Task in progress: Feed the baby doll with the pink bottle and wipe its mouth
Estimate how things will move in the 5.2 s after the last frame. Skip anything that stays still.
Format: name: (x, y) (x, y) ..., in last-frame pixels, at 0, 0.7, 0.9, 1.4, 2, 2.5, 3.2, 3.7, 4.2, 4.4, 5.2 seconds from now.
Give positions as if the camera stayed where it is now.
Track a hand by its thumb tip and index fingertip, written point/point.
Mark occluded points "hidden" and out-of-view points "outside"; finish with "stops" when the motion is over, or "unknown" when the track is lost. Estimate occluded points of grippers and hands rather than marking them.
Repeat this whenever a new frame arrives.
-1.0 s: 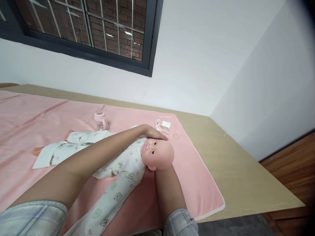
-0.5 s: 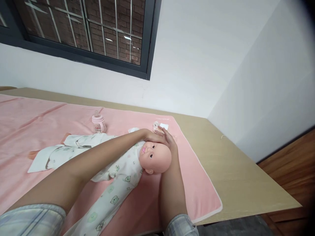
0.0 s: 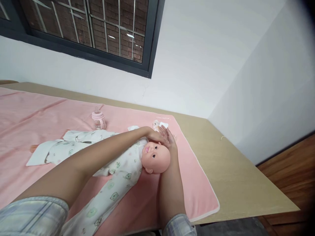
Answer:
baby doll in white printed pajamas: (118, 161) (112, 154) (98, 149) stops
white folded wipe: (164, 125) (165, 122) (170, 119) (142, 140) (127, 133) (125, 129) (142, 151) (141, 150) (141, 149) (141, 148) (145, 146)
left hand: (168, 146)/(170, 145) (157, 117)/(160, 128) (152, 113)/(155, 117) (144, 143)/(146, 137) (134, 136)/(135, 135) (135, 127)/(135, 127) (145, 150)/(146, 153) (144, 149)/(146, 153) (143, 149)/(145, 152) (144, 147)/(145, 150) (146, 145)/(150, 147)
right hand: (166, 127)/(162, 125) (176, 125)/(170, 123) (183, 118)/(176, 119) (161, 133)/(151, 140) (138, 138)/(139, 140) (154, 133)/(149, 130) (163, 137)/(160, 136) stops

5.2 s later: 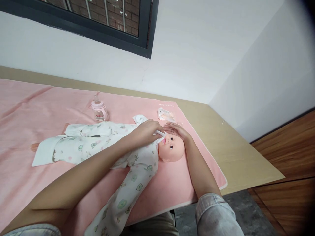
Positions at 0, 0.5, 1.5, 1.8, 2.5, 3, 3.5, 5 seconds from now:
left hand: (160, 135)/(163, 137) (160, 132)/(165, 135) (161, 135)/(166, 138) (159, 134)/(164, 139) (162, 141)/(163, 144) (159, 138)/(162, 140) (160, 136)/(162, 139) (163, 138)/(167, 141)

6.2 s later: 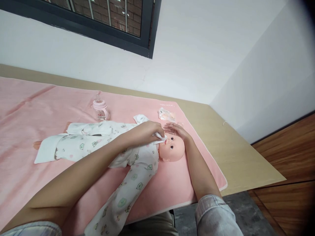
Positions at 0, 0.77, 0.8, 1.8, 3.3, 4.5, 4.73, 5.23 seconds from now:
white folded wipe: (159, 138) (160, 135) (160, 135) (163, 138) (166, 120) (169, 114) stops
left hand: (160, 139)/(163, 140) (160, 135)/(163, 137) (160, 135)/(163, 137) (156, 136)/(168, 140) (132, 105)/(133, 106) (98, 109)/(90, 94) unknown
right hand: (170, 126)/(167, 124) (170, 126)/(167, 124) (170, 126)/(167, 124) (170, 126)/(168, 124) (171, 117)/(168, 116) (183, 122)/(181, 119) (179, 126)/(183, 120) (179, 127)/(186, 121)

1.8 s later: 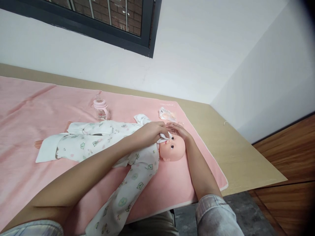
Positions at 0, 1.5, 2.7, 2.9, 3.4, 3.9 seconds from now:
pink baby bottle: (102, 109) (102, 109) (102, 109) (102, 109) (101, 108) (128, 103)
white folded wipe: (164, 138) (166, 120) (170, 113) stops
clear bottle cap: (181, 125) hidden (183, 122) (181, 123) (182, 125) (193, 104)
left hand: (156, 136)/(168, 140) (132, 104)/(133, 106) (98, 108)/(91, 93) unknown
right hand: (171, 125)/(168, 124) (172, 117)/(168, 115) (183, 121)/(181, 119) (179, 126)/(183, 119) (179, 127)/(186, 120) (187, 108)/(197, 98)

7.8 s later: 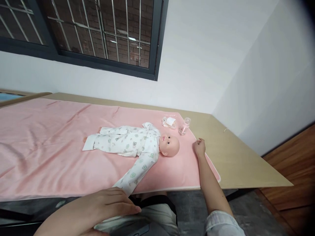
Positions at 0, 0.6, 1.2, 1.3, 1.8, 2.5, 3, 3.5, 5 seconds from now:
pink baby bottle: (184, 128) (184, 128) (184, 128) (184, 128) (184, 128) (184, 128) (184, 127) (190, 127) (124, 114)
clear bottle cap: (188, 121) (188, 121) (188, 121) (188, 121) (188, 121) (188, 121) (187, 121) (196, 122) (182, 127)
left hand: outside/(141, 215) (131, 232)/(151, 200) unknown
right hand: (196, 143)/(199, 139) (195, 142)/(198, 138) (188, 139)/(194, 130) (188, 139)/(193, 130) (186, 142)/(191, 132) (189, 134)/(196, 125) (182, 123)/(190, 117) (189, 122)/(200, 118) (178, 129)/(184, 124)

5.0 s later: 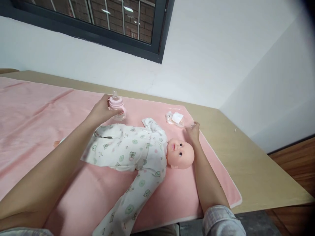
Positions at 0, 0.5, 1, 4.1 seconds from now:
pink baby bottle: (117, 107) hidden hidden (115, 115)
right hand: (187, 128)/(193, 121) (186, 126)/(194, 124) (190, 125)/(194, 124) (164, 155)/(164, 149)

